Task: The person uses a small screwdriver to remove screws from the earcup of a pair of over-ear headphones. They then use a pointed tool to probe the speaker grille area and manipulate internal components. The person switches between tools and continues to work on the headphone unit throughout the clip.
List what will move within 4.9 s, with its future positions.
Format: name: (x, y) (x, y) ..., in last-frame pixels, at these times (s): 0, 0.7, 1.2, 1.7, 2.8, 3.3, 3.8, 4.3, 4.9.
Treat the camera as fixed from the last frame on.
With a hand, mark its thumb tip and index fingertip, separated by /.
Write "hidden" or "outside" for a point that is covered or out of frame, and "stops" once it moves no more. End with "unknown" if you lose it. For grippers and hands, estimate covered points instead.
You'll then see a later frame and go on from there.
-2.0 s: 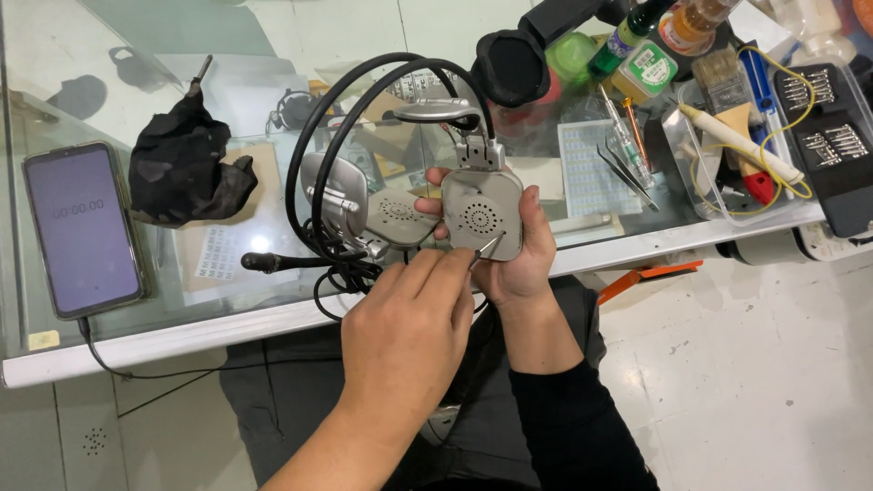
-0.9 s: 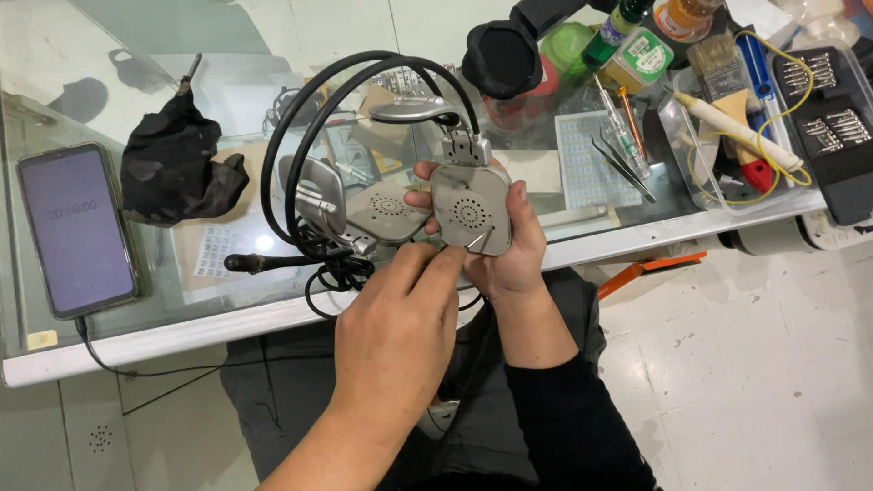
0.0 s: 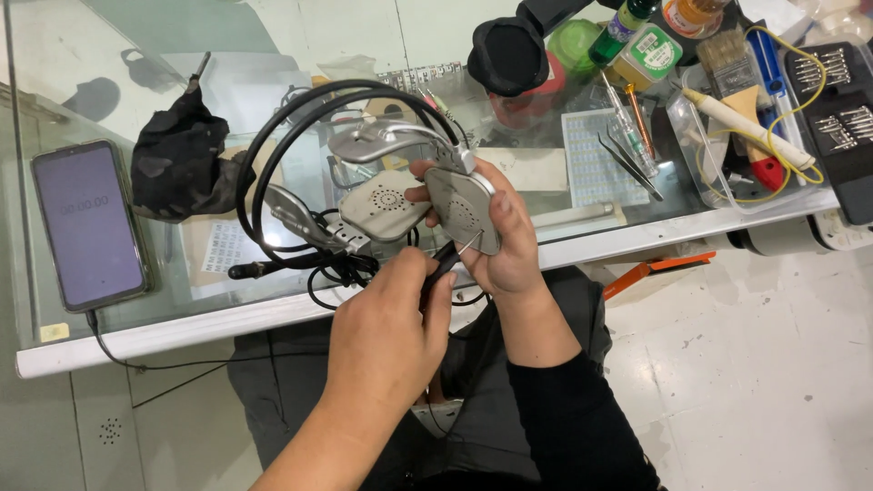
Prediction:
silver over-ear headphones: (379, 199) (378, 192) (407, 165) (390, 165) (415, 181) (386, 184) (397, 182) (409, 168) (385, 207)
black screwdriver with yellow cap: (442, 265) (444, 250) hidden hidden (597, 144) stops
copper precision screwdriver: (641, 120) (641, 120) (641, 120) hidden (405, 247) (429, 219) (445, 214) hidden hidden
left hand: (447, 283)/(430, 282) (442, 253)/(431, 272) (627, 228)/(635, 226) (654, 132)/(653, 149) (416, 257)/(419, 236) (411, 240)/(421, 228) (426, 221)/(428, 223) (438, 217)/(440, 207) (432, 233)/(431, 276)
right hand: (496, 198)/(444, 162) (501, 184)/(454, 146) (503, 170)/(471, 132) (455, 161)/(439, 124) (528, 184)/(486, 148) (525, 169)/(457, 154) (523, 179)/(490, 152) (543, 185)/(493, 152) (513, 232)/(449, 172)

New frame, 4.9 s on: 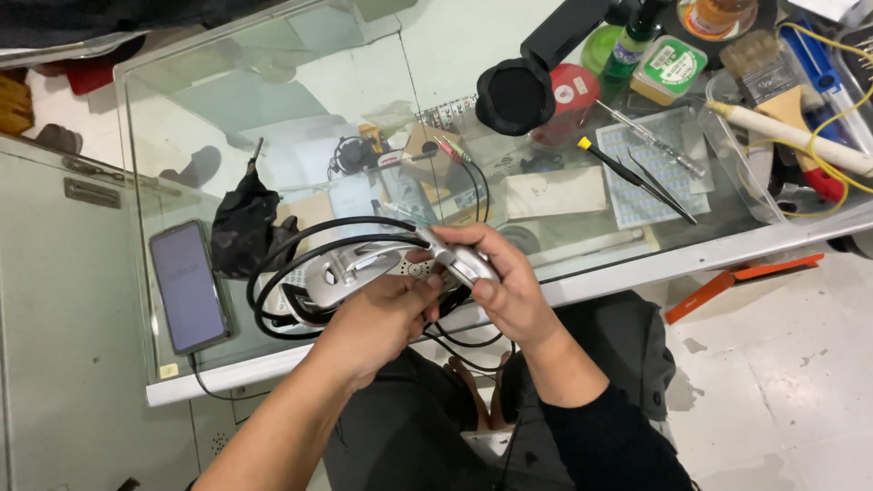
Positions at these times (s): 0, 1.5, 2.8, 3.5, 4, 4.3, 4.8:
silver over-ear headphones: (371, 270) (424, 243) (415, 269) (432, 241) (412, 220) stops
copper precision screwdriver: hidden (429, 370) hidden (403, 346) (445, 275) stops
left hand: (436, 277)/(438, 317) (439, 372)/(443, 370) (411, 313)/(410, 317) (404, 364)/(429, 335) (453, 286)/(449, 275) (458, 283)/(451, 278) (453, 276)/(449, 277)
right hand: (483, 285)/(436, 227) (529, 208)/(465, 190) (502, 278)/(496, 215) (531, 209)/(475, 186) (518, 211)/(475, 201) (518, 212)/(480, 204) (518, 213)/(482, 201)

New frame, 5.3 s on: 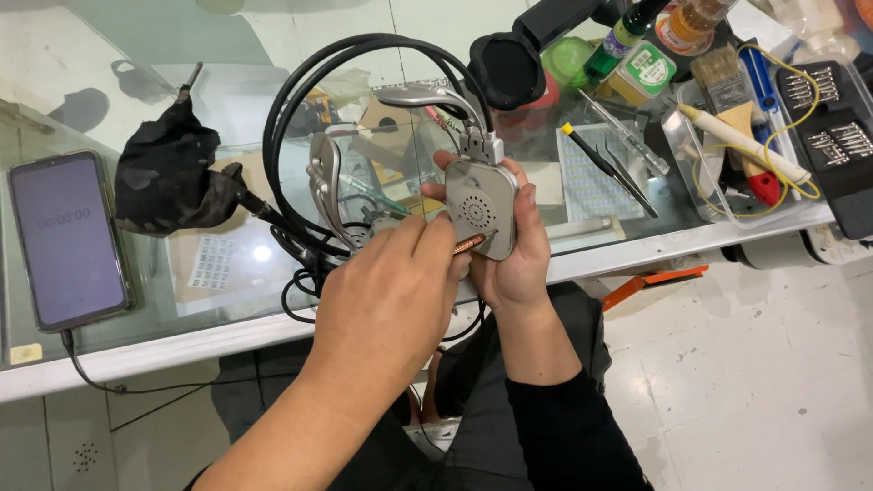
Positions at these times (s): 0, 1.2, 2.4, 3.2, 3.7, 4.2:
silver over-ear headphones: (404, 184) (404, 186) (393, 185) (380, 177) (381, 178) (406, 155)
copper precision screwdriver: (464, 247) (429, 212) (426, 211) (416, 215) (423, 211) (446, 206)
left hand: (457, 260)/(438, 248) (423, 224)/(396, 234) (434, 227)/(404, 213) (425, 227)/(404, 218) (433, 215)/(409, 227) (488, 248)/(448, 196)
right hand: (530, 188)/(493, 168) (517, 186)/(485, 162) (506, 189)/(474, 182) (497, 188)/(465, 175) (494, 191)/(465, 172) (490, 191)/(479, 151)

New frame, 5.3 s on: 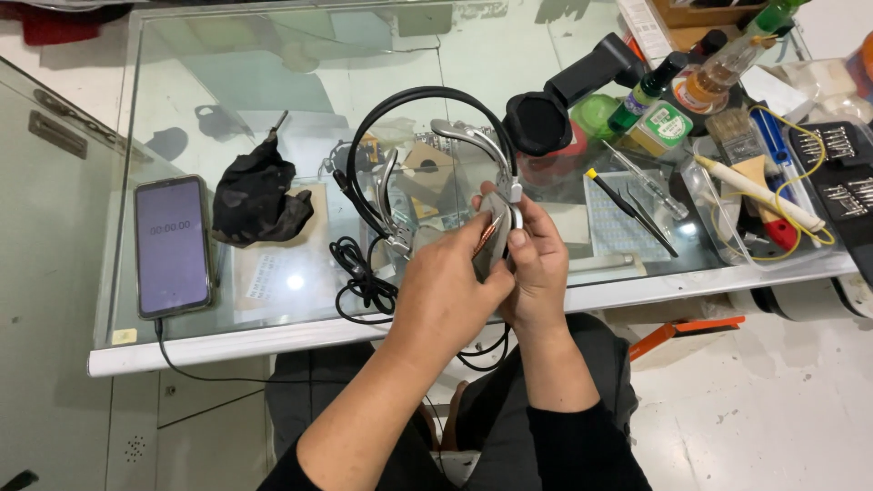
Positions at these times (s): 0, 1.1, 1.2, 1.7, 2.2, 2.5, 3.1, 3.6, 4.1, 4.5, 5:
silver over-ear headphones: (443, 191) (452, 193) (452, 186) (465, 192) (520, 210) (593, 197) (604, 202) (594, 206) (507, 217) (465, 221) (445, 231)
copper precision screwdriver: (486, 236) (441, 201) (456, 192) (343, 230) (450, 257) (529, 270) (499, 234) (484, 240) (476, 236) (470, 233) (464, 230)
left hand: (507, 264)/(491, 213) (427, 245)/(431, 197) (439, 236)/(446, 186) (347, 253)/(351, 212) (445, 273)/(465, 259) (529, 285)/(552, 276) (500, 261)/(501, 214) (483, 255)/(474, 260) (470, 246)/(480, 245) (462, 230)/(472, 230) (459, 238)/(443, 233)
right hand: (511, 230)/(510, 194) (521, 194)/(493, 180) (501, 193)/(494, 169) (511, 194)/(503, 183) (559, 200)/(514, 190) (513, 196)/(519, 180) (515, 200)/(527, 183) (515, 200)/(528, 188) (505, 203)/(522, 183) (501, 205)/(510, 186) (500, 216)/(502, 192)

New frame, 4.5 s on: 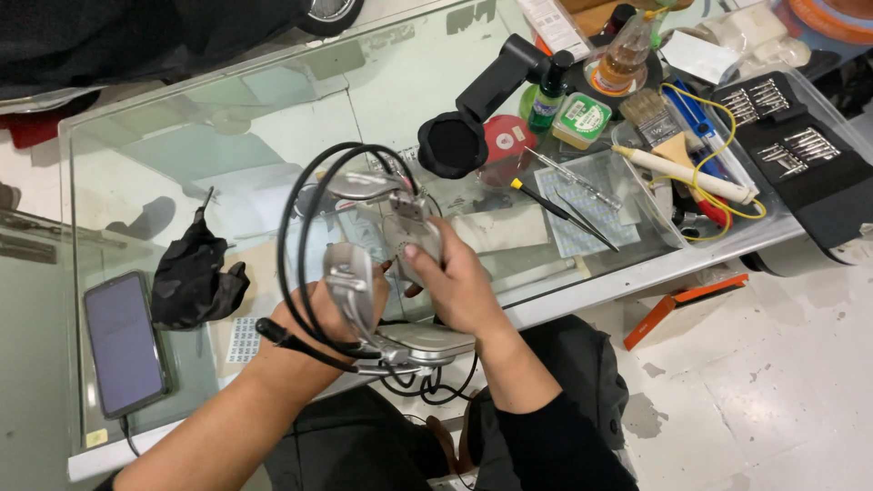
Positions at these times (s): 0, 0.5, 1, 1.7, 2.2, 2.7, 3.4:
silver over-ear headphones: (375, 266) (360, 277) (354, 309) (359, 304) (340, 307) (356, 267) (388, 250)
copper precision screwdriver: (385, 275) (385, 271) (373, 295) (378, 283) hidden hidden (275, 294)
left hand: (361, 283)/(371, 280) (378, 281)/(361, 279) (362, 284)/(379, 311) (372, 289)/(363, 300) (375, 290)/(374, 293) (320, 289)/(330, 292) (285, 327)/(272, 304)
right hand: (401, 246)/(421, 217) (402, 257)/(408, 228) (396, 276)/(390, 237) (394, 272)/(387, 233) (390, 275)/(382, 235) (431, 242)/(440, 214) (442, 220)/(437, 204)

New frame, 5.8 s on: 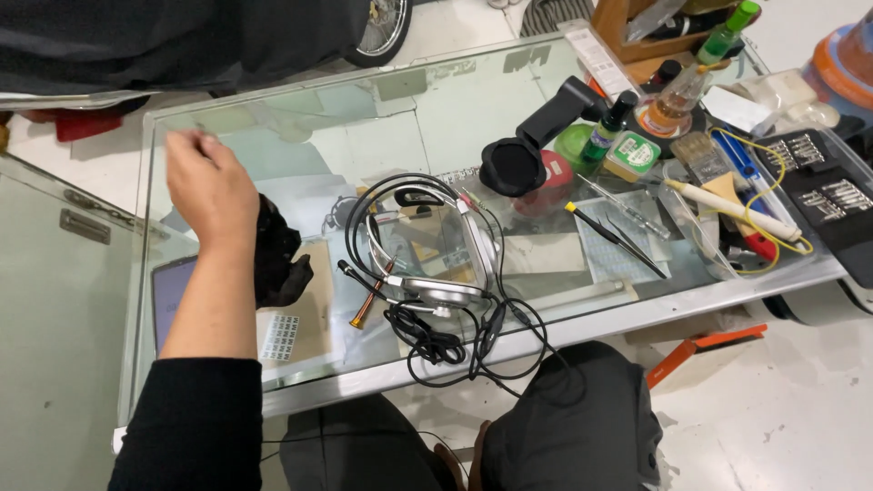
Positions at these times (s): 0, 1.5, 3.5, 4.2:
silver over-ear headphones: (430, 259) (438, 228) (428, 247) (428, 247)
green-handled screwdriver: (202, 134) hidden (318, 211) (318, 211)
left hand: (203, 146)/(205, 148) (450, 283)/(453, 291) (289, 197)/(305, 200) (286, 198)/(305, 203)
right hand: (654, 461)/(658, 425) (506, 247)/(503, 216) (567, 228)/(540, 224) (658, 268)/(655, 265)

